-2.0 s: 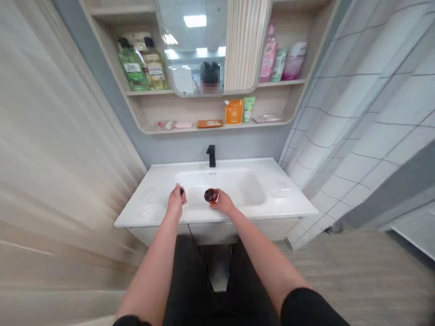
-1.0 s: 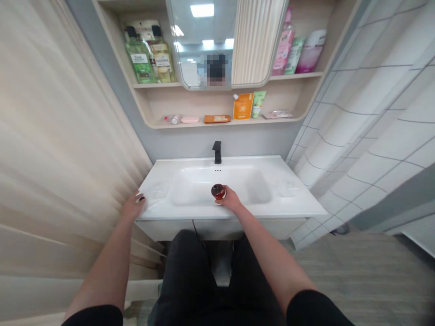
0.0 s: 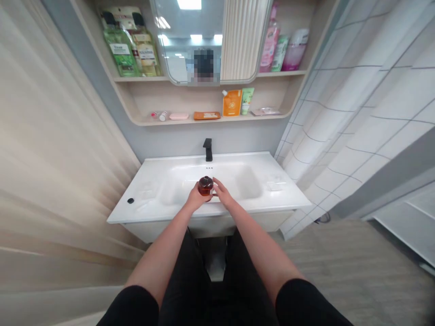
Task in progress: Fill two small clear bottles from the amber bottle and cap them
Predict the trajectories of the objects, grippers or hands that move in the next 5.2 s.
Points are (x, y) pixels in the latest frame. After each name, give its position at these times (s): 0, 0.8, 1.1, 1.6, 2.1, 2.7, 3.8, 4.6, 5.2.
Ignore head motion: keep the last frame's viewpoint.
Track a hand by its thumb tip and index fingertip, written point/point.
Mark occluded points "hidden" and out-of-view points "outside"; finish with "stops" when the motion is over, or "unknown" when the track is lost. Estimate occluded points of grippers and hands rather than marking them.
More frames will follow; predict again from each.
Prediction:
amber bottle: (206, 187) (189, 184) (191, 185) (195, 186) (198, 189) stops
small clear bottle: (275, 184) (274, 181) (230, 182) (215, 189) stops
left hand: (212, 196)/(206, 184) (196, 191)/(188, 184) (198, 193)/(190, 185) (200, 195)/(193, 183) (197, 197)/(196, 184) (194, 196)/(197, 184) stops
right hand: (212, 185)/(211, 179) (265, 183)/(279, 178) (228, 188)/(234, 177) (213, 197)/(214, 183) (214, 197)/(214, 181) (214, 198)/(214, 183) stops

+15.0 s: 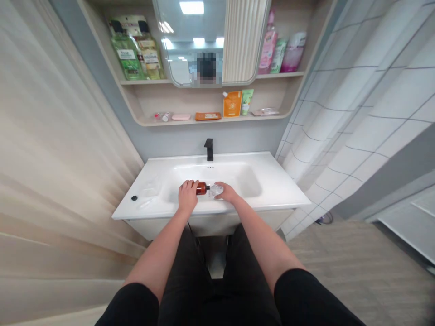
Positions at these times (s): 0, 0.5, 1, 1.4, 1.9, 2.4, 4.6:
left hand: (194, 192)/(199, 182) (194, 192)/(199, 182) (194, 192)/(199, 182) (193, 192)/(199, 182) (193, 192)/(199, 182) (194, 192)/(199, 182) (203, 194)/(196, 184)

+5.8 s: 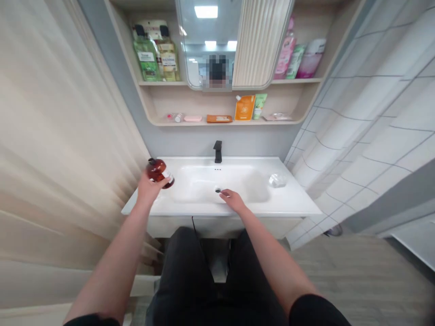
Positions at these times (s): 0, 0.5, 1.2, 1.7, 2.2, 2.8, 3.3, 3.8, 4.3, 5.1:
amber bottle: (160, 173) (152, 176) (143, 180) stops
small clear bottle: (277, 181) (277, 181) (277, 181) (276, 183) (278, 181) (241, 186) (220, 197) (220, 201) stops
white pump cap with tube: (152, 200) (152, 200) (149, 198) (162, 199) (196, 196) (199, 186) (208, 180) (215, 191) (216, 193) (218, 194)
right hand: (220, 195)/(221, 195) (222, 193)/(222, 195) (223, 194)/(222, 194) (265, 185)/(275, 181) (272, 181)/(287, 177) (238, 192)/(244, 182) (216, 206)/(220, 190) (214, 208)/(219, 191) (215, 209)/(220, 192) (217, 210)/(221, 192)

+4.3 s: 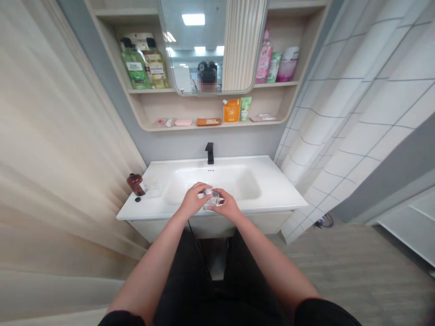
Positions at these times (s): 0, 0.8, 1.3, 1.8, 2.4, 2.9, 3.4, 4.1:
small clear bottle: (212, 200) (214, 201) (215, 201) (215, 201) (216, 201) (216, 202) (216, 204) (218, 209)
white pump cap with tube: (207, 192) (210, 193) (210, 193) (211, 194) (211, 195) (210, 195) (210, 196) (210, 201)
left hand: (211, 195)/(213, 188) (212, 198)/(215, 187) (211, 197)/(215, 189) (209, 196)/(216, 189) (213, 198)/(216, 190) (212, 198)/(219, 191) (213, 200)/(217, 197) (216, 206)/(221, 198)
right hand: (208, 208)/(212, 191) (210, 208)/(213, 192) (211, 208)/(214, 192) (212, 209)/(214, 192) (212, 209)/(215, 191) (211, 209)/(214, 192) (212, 211)/(213, 193) (219, 217)/(213, 198)

